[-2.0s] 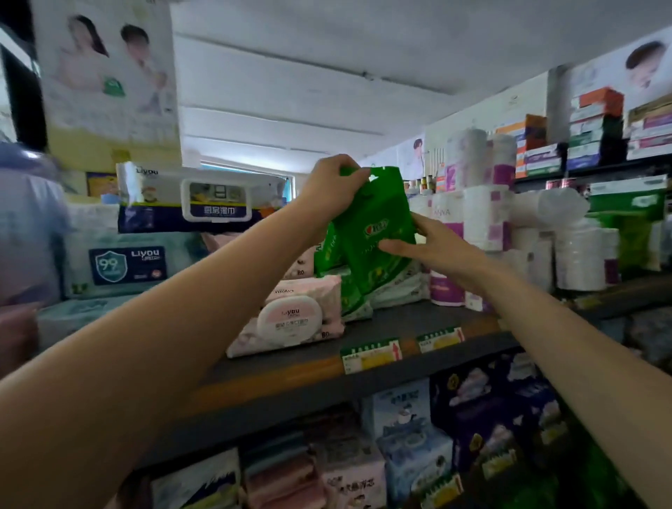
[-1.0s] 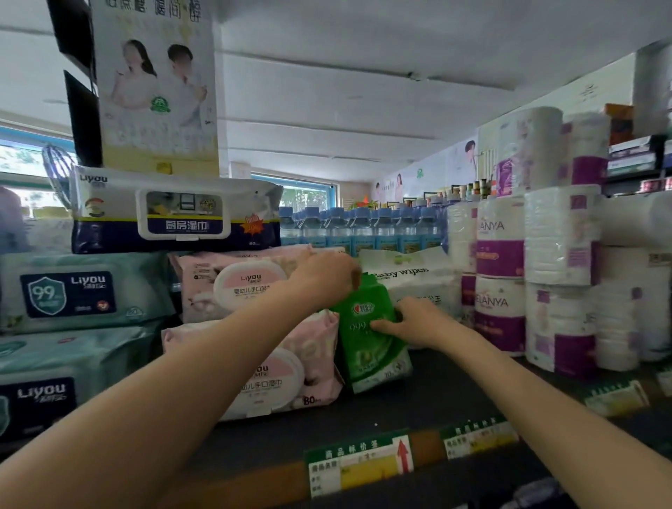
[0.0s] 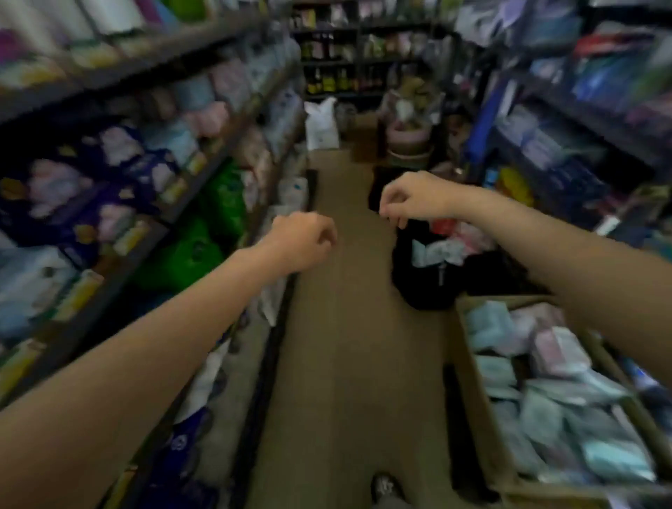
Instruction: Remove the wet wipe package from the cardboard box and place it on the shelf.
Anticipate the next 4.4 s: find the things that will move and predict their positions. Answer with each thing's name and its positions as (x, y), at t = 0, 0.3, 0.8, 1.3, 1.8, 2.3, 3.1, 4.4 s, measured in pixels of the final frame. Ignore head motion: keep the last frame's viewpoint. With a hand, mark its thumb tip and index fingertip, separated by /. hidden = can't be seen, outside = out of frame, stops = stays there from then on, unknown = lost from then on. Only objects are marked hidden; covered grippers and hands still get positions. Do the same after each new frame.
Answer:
large teal Liyou 99 wipe pack: hidden hidden (507, 391) (507, 391) (510, 392) (514, 393) (523, 364) hidden
left hand: (326, 240)/(335, 240) (428, 303)/(433, 305) (505, 361)/(506, 366) (486, 373)/(488, 378) (465, 355)/(469, 358) (493, 368)/(498, 356) (518, 354)/(510, 356) unknown
right hand: (380, 211)/(383, 218) (543, 314)/(546, 322) (563, 399)/(547, 394) (505, 421)/(496, 414) (474, 389)/(472, 397) (508, 396)/(511, 401) (517, 346)/(510, 340) unknown

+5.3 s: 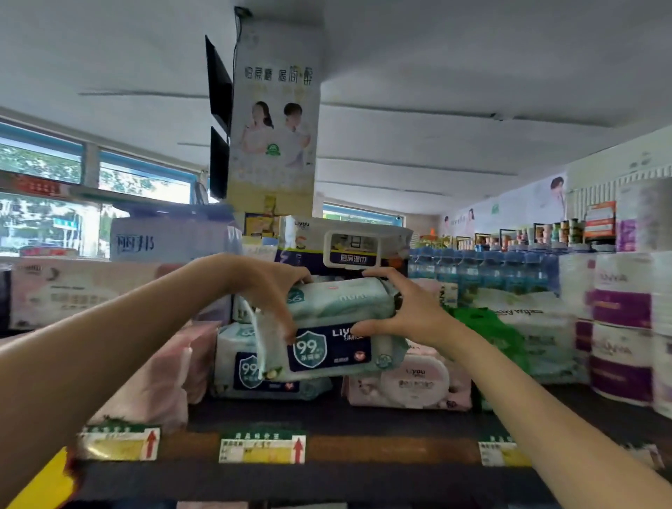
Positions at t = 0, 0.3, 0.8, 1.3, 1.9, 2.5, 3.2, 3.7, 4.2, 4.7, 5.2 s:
large teal Liyou 99 wipe pack: (328, 331) (269, 385) (289, 382) stops
left hand: (294, 340)/(313, 292) (240, 363)/(262, 335) (385, 375)/(397, 368) unknown
right hand: (349, 329)/(358, 272) (291, 380)/(290, 338) (389, 379)/(390, 367) unknown

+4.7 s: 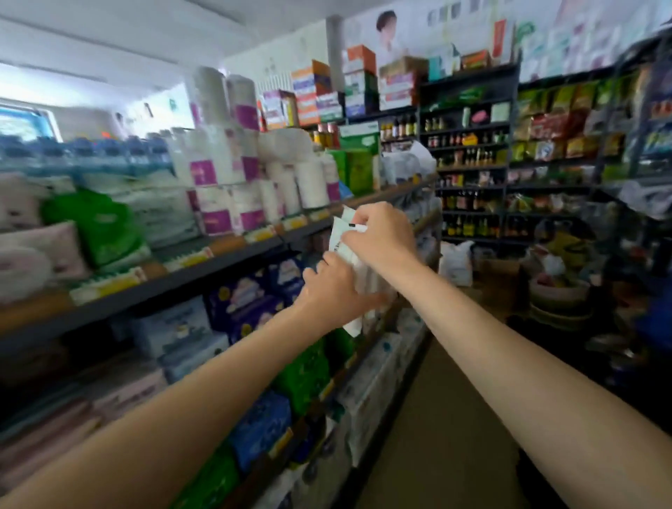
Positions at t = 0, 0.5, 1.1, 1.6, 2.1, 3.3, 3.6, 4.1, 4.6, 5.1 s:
small white baby wipes pack: (340, 247) (184, 193) (160, 167) (132, 182) hidden hidden hidden hidden hidden hidden
small white baby wipes pack: (359, 268) (214, 174) (202, 166) (169, 203) (162, 223) (105, 218) (105, 218) (105, 218) hidden hidden
left hand: (390, 289)/(341, 258) (210, 187)/(218, 175) (150, 167)/(146, 165) (123, 187)/(122, 181) (114, 210)/(115, 204) outside outside outside (96, 282)/(106, 253) outside
right hand: (347, 230)/(348, 226) (212, 175)/(211, 170) (202, 168)/(199, 159) (164, 202)/(172, 205) (155, 209)/(167, 183) outside outside outside (104, 265)/(116, 238) outside

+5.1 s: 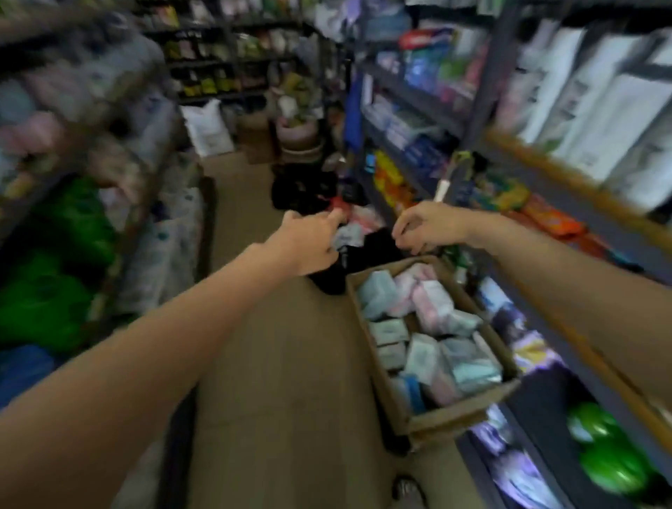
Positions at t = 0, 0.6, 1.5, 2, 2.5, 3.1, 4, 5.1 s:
small white baby wipes pack: (422, 358) (422, 358) (416, 334) (369, 304) (124, 251) hidden outside hidden
small white baby wipes pack: (460, 322) (460, 322) (447, 315) (409, 301) (174, 231) outside outside hidden
left hand: (330, 246)/(339, 214) (416, 318)/(419, 310) (414, 315)/(411, 319) (360, 285)/(362, 287) (94, 209)/(89, 217) unknown
right hand: (400, 245)/(397, 248) (440, 330)/(444, 333) (453, 310)/(453, 304) (409, 291)/(407, 291) (144, 191)/(150, 208) unknown

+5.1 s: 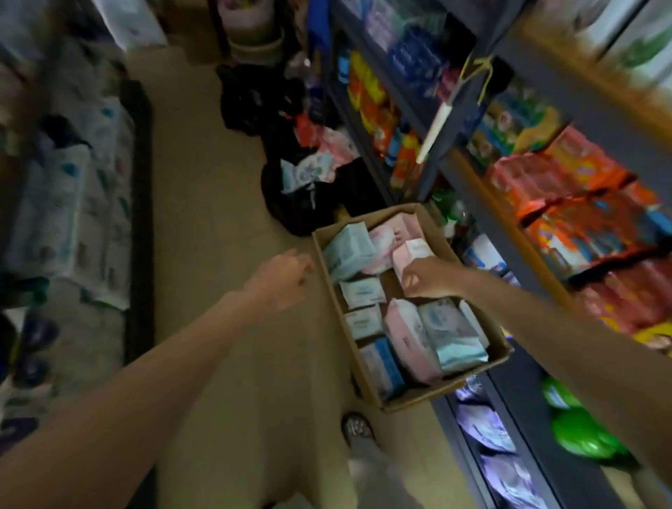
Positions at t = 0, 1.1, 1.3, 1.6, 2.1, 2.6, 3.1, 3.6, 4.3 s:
small blue and white Liyou wipe pack: (382, 367) (387, 303) (370, 231) (101, 30) hidden hidden hidden hidden hidden
small pale white wipes pack: hidden hidden (342, 241) (71, 84) hidden hidden hidden hidden hidden
left hand: (302, 277)/(307, 265) (357, 306)/(351, 280) (370, 252)/(357, 231) (123, 73)/(107, 64) unknown
right hand: (406, 289)/(411, 292) (380, 287)/(389, 284) (364, 206)/(367, 205) outside unknown

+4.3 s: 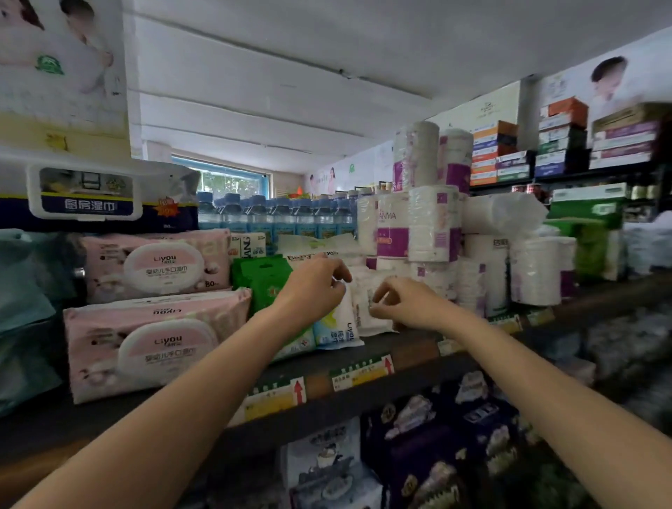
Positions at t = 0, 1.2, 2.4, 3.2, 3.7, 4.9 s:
large mint and white Liyou wipe pack with oval lid: hidden hidden hidden (291, 261) (17, 148) (184, 176)

